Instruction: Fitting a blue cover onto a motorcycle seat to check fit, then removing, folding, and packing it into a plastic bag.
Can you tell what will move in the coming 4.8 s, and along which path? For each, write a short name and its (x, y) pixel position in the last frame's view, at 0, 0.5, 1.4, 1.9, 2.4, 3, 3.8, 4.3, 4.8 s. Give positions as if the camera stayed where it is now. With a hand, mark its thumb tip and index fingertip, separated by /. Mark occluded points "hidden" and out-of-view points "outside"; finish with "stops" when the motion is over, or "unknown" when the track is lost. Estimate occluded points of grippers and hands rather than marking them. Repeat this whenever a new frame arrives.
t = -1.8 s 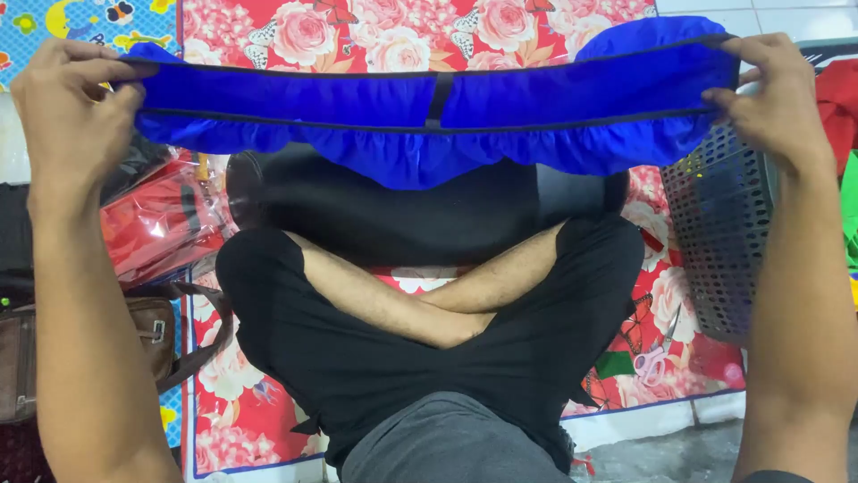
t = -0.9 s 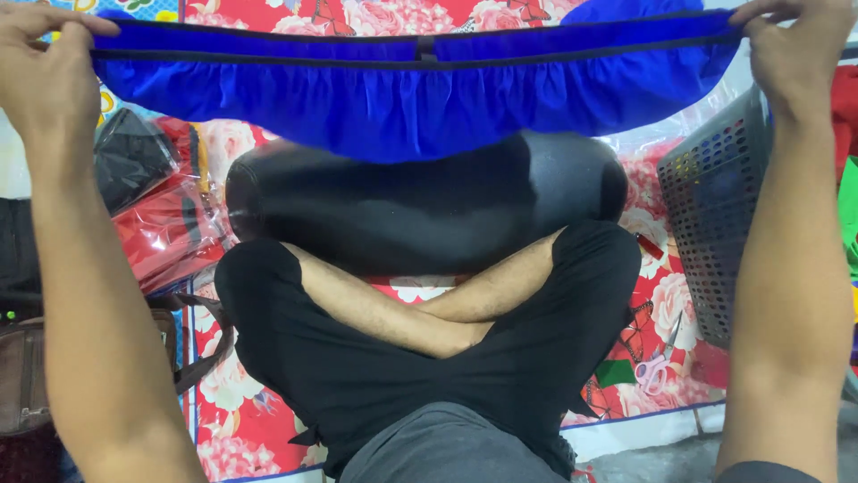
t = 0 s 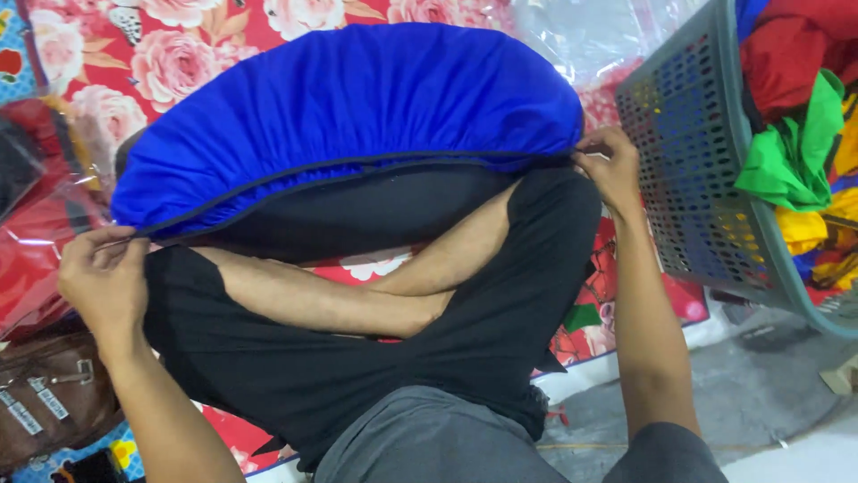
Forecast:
blue fabric seat cover: (359, 110) (359, 111) (340, 110) (341, 105) (339, 103) (334, 106) (324, 107) stops
left hand: (139, 239)/(128, 232) (133, 235)/(120, 227) (132, 234)/(110, 228) (113, 232)/(105, 220) (120, 210)/(111, 221) (110, 204)/(92, 210) (112, 208)/(100, 211) (113, 209)/(104, 213) (95, 218)/(73, 225)
right hand: (573, 154)/(579, 145) (583, 130)/(561, 124) (571, 149)/(567, 141) (558, 162)/(560, 153) (557, 160)/(568, 148) (560, 163)/(564, 151) (352, 175)/(348, 169) (347, 178)/(342, 176) (349, 177)/(352, 178)

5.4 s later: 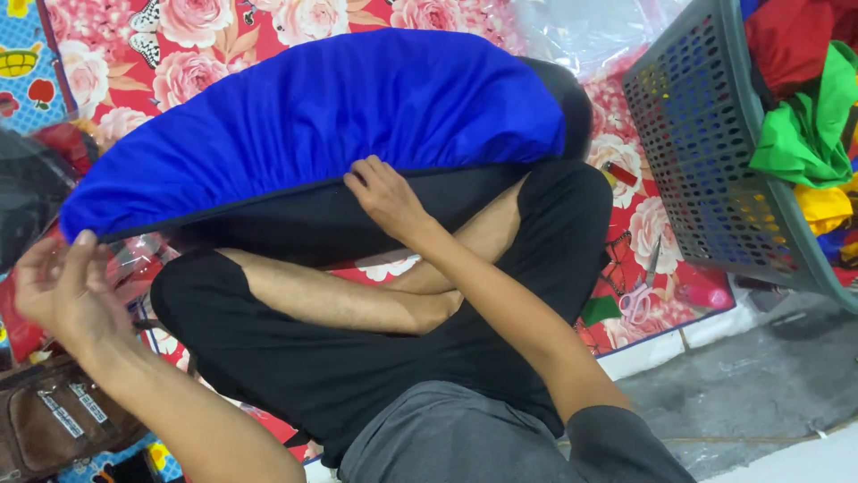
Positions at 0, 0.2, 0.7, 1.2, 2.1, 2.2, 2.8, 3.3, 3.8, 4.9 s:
blue fabric seat cover: (328, 118) (298, 123) (285, 124) (400, 99) (423, 101) (431, 98) (415, 97) (414, 98) (412, 97) (367, 137)
left hand: (87, 237)/(58, 244) (40, 259)/outside (23, 235)/outside (339, 67)/(331, 68) (554, 150)/(555, 147) (507, 147)/(515, 138) (343, 178)/(332, 162) (341, 177)/(333, 164) (341, 178)/(333, 164) (242, 129)/(244, 111)
right hand: (367, 176)/(351, 178) (342, 181)/(329, 176) (331, 182)/(325, 183) (335, 197)/(328, 193) (352, 182)/(354, 182) (382, 217)/(386, 207) (534, 153)/(545, 137) (525, 156)/(533, 147) (522, 141)/(534, 135) (426, 261)/(446, 257)

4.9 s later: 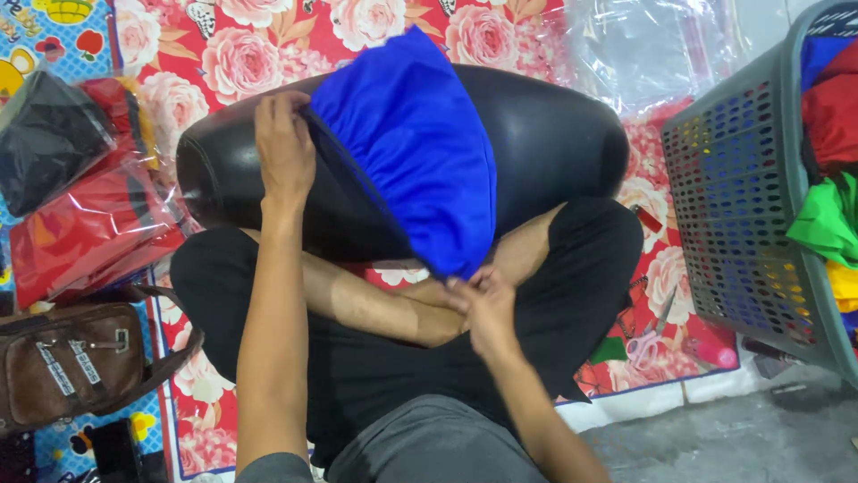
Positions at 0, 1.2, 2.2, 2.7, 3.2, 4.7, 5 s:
blue fabric seat cover: (418, 148) (405, 160) (398, 158) (413, 171) (417, 173) stops
left hand: (296, 119)/(304, 102) (320, 108)/(318, 104) (300, 128)/(305, 158) (375, 232)/(372, 250) (394, 243)/(390, 250) (398, 273)/(366, 264) (403, 269)/(383, 271)
right hand: (451, 277)/(471, 276) (432, 32)/(463, 61) (495, 120)/(517, 116) (470, 205)/(495, 211) (465, 221)/(485, 223) (471, 246)/(494, 228) (420, 328)/(400, 285)

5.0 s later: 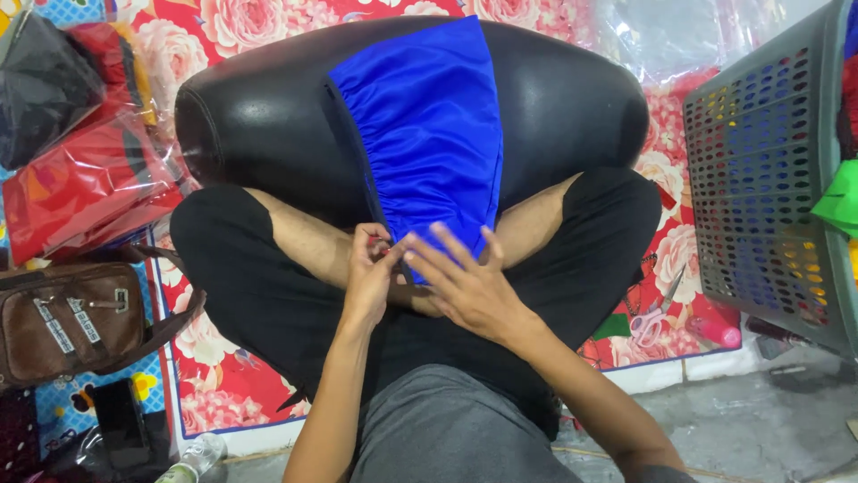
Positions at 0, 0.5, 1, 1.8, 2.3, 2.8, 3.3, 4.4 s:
blue fabric seat cover: (426, 141) (420, 140) (418, 121) (417, 113) (419, 112) (420, 114) (419, 117) (411, 125)
left hand: (408, 237)/(387, 239) (393, 202)/(418, 199) (380, 176)/(379, 186) (366, 159)/(369, 174) (372, 144)/(376, 160) (373, 156)/(359, 149) (376, 167)/(370, 121) (389, 190)/(362, 187)
right hand: (425, 297)/(406, 252) (421, 263)/(405, 248) (384, 122)/(378, 111) (473, 141)/(470, 138) (482, 142)/(473, 144) (478, 148)/(464, 151) (479, 155)/(469, 154) (411, 188)/(409, 176)

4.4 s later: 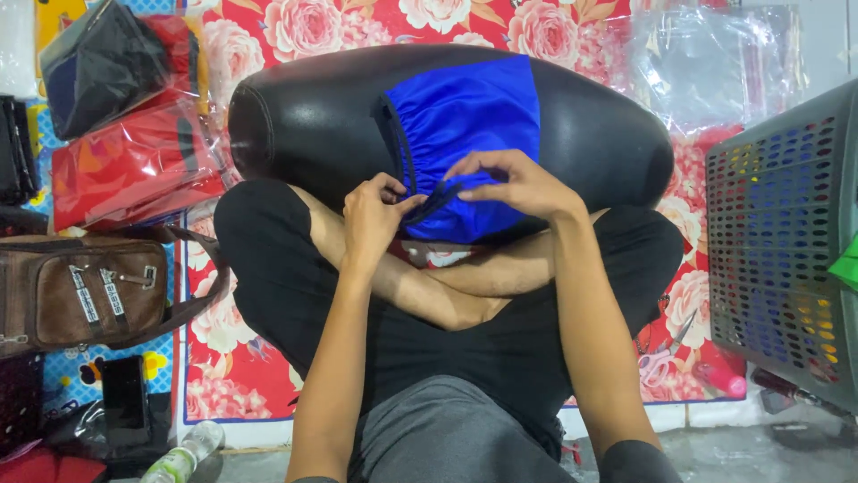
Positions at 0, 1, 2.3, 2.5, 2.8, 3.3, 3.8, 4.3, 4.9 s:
blue fabric seat cover: (463, 141) (461, 140) (463, 140) (465, 136) (468, 128) (472, 126) (473, 159) stops
left hand: (428, 200)/(402, 194) (395, 204)/(391, 194) (412, 198)/(417, 175) (416, 181)/(399, 154) (426, 158)/(395, 127) (402, 138)/(397, 135) (413, 244)/(426, 210) (421, 209)/(409, 188) (414, 188)/(411, 162)
right hand: (457, 200)/(456, 188) (434, 144)/(435, 143) (505, 211)/(495, 196) (517, 171)/(513, 165) (519, 127)/(524, 137) (522, 125)/(529, 133) (504, 251)/(509, 195) (441, 182)/(436, 180) (441, 231)/(431, 220)

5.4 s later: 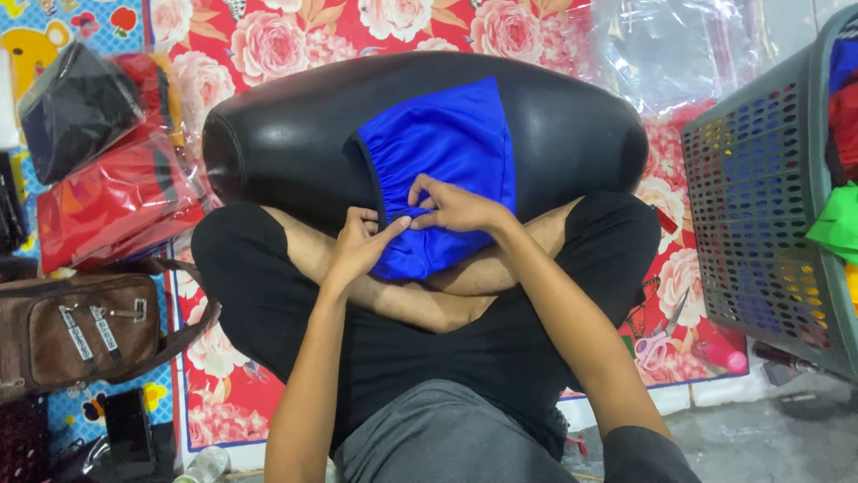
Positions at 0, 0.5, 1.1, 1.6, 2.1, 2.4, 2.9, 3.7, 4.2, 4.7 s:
blue fabric seat cover: (440, 168) (435, 167) (435, 152) (436, 144) (441, 146) (446, 145) (438, 134) (438, 132) (442, 135) (432, 133)
left hand: (409, 221)/(374, 219) (397, 212)/(395, 206) (385, 228)/(396, 209) (399, 171)/(391, 205) (399, 192)/(414, 139) (396, 196)/(406, 138) (402, 193)/(384, 146) (391, 155)/(375, 147) (390, 153)/(377, 148) (380, 149)/(370, 145)
right hand: (415, 228)/(413, 207) (475, 224)/(455, 205) (489, 211)/(475, 195) (477, 134)/(482, 135) (476, 134)/(485, 126) (496, 150)/(504, 124) (477, 111)/(489, 98) (475, 100)/(475, 99) (483, 108)/(490, 116) (475, 96)/(494, 108)

